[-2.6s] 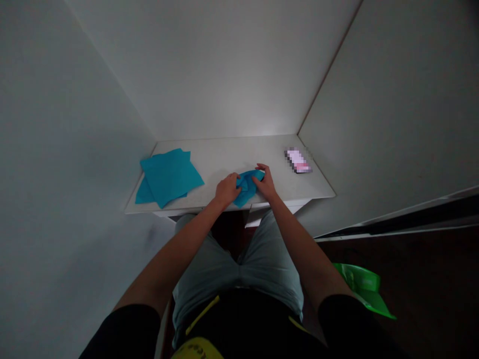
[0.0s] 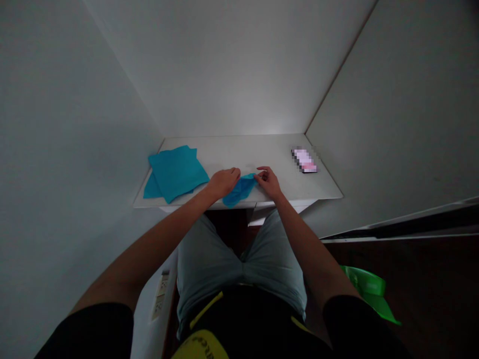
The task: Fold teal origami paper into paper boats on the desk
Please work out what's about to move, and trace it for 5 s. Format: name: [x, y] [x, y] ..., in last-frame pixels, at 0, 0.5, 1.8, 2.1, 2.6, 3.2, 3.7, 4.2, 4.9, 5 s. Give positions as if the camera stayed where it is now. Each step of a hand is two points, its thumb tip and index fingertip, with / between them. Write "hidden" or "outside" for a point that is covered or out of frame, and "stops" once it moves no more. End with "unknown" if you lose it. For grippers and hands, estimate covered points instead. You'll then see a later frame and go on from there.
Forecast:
teal origami paper sheet: [240, 188] [238, 178] [245, 185] [249, 184] [248, 186] [250, 185] [249, 184] stops
left hand: [238, 178]/[237, 177] [216, 169]/[215, 171] [251, 190]/[250, 179] [252, 189]/[249, 176] [236, 179]/[224, 167] [244, 178]/[234, 166] [236, 176]/[230, 166] [237, 176]/[226, 165] [257, 199]/[252, 181] [254, 203]/[249, 182]
right hand: [254, 176]/[256, 170] [262, 169]/[264, 165] [263, 163]/[262, 160] [245, 179]/[243, 172] [254, 181]/[258, 168] [256, 180]/[259, 168] [232, 177]/[235, 167] [257, 177]/[261, 167] [268, 177]/[270, 167] [269, 176]/[270, 166]

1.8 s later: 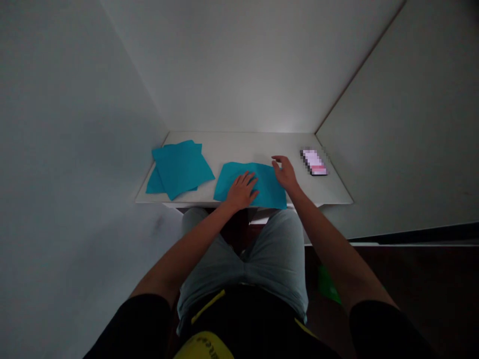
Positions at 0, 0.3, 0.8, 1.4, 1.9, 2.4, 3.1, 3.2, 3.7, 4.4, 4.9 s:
teal origami paper sheet: [251, 184] [255, 183] [253, 185] [255, 185] [255, 183] [255, 183] [255, 181] [256, 181] [250, 184] [203, 156] [184, 167]
left hand: [256, 190]/[257, 178] [257, 188]/[255, 176] [242, 178]/[230, 165] [249, 177]/[240, 163] [242, 175]/[236, 164] [243, 175]/[232, 163] [263, 200]/[258, 181] [260, 204]/[255, 181] [247, 204]/[250, 186] [182, 156]/[184, 156] [168, 169]/[154, 162]
right hand: [271, 162]/[269, 159] [251, 179]/[249, 170] [260, 181]/[264, 167] [262, 180]/[266, 167] [238, 176]/[241, 166] [263, 177]/[267, 166] [274, 177]/[276, 166] [276, 176]/[277, 166] [290, 169]/[285, 165] stops

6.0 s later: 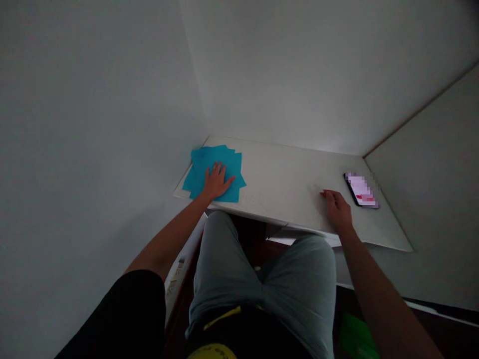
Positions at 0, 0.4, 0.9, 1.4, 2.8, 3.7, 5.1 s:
teal origami paper sheet: [219, 175] [216, 182] [251, 171] [289, 196] [285, 207] [285, 199] [284, 202]
left hand: [233, 178]/[226, 167] [220, 210]/[226, 197] [250, 190]/[258, 179] [307, 217]/[299, 203] [258, 234]/[269, 206] [260, 201]/[259, 191] [273, 210]/[276, 198]
right hand: [328, 192]/[324, 192] [327, 192]/[323, 192] [328, 192]/[322, 192] [314, 198]/[314, 188] [313, 229]/[302, 213] [306, 209]/[309, 201] [296, 209]/[301, 204]

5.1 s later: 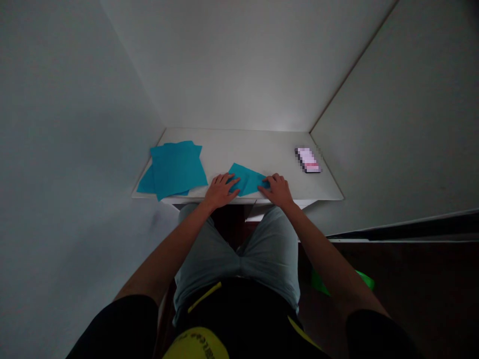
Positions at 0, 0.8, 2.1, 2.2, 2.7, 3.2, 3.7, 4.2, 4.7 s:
left hand: [238, 190]/[240, 179] [240, 200]/[239, 185] [243, 186]/[250, 189] [246, 190]/[250, 189] [242, 195]/[243, 189] [237, 187]/[244, 183] [234, 200]/[236, 185] [229, 178]/[225, 181] [226, 186]/[229, 182]
right hand: [259, 185]/[263, 181] [250, 185]/[252, 173] [257, 189]/[253, 180] [255, 191]/[253, 180] [257, 195]/[257, 187] [258, 184]/[253, 176] [253, 202]/[251, 185] [263, 180]/[265, 183] [261, 187]/[255, 183]

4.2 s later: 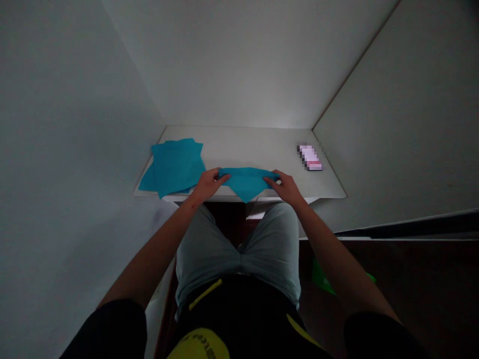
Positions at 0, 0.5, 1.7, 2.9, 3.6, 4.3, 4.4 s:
teal origami paper sheet: [246, 182] [244, 187] [246, 188] [247, 187] [247, 196] [246, 179] [246, 180]
left hand: [229, 176]/[226, 179] [227, 184]/[230, 180] [229, 189]/[227, 179] [231, 199]/[236, 187] [230, 193]/[232, 191] [232, 187]/[232, 186] [233, 189]/[232, 188]
right hand: [264, 178]/[266, 181] [262, 185]/[256, 181] [259, 184]/[258, 175] [231, 205]/[229, 185] [260, 195]/[259, 188] [261, 187]/[260, 183] [261, 190]/[260, 185]

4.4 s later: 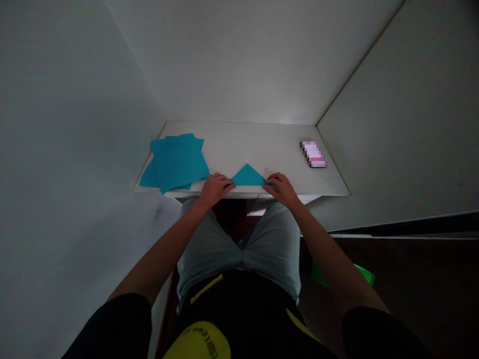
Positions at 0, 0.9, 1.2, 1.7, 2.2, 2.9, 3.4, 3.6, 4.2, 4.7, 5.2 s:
teal origami paper sheet: [248, 177] [249, 176] [252, 174] [257, 169] [254, 166] [245, 174] [247, 177] [248, 178] stops
left hand: [234, 186]/[234, 185] [239, 185]/[246, 176] [244, 181]/[248, 175] [243, 177]/[248, 166] [244, 178]/[249, 168] [234, 169]/[237, 165] [234, 179]/[237, 177] [239, 184]/[240, 179] [243, 189]/[247, 181] [243, 183]/[246, 182] [239, 177]/[244, 169]
right hand: [263, 187]/[262, 182] [260, 185]/[261, 179] [260, 179]/[267, 170] [252, 171]/[270, 158] [249, 168]/[253, 165] [257, 171]/[252, 164] [258, 183]/[254, 178] [256, 183]/[254, 178] [254, 188]/[252, 182] [255, 183]/[252, 182] [260, 178]/[254, 171]

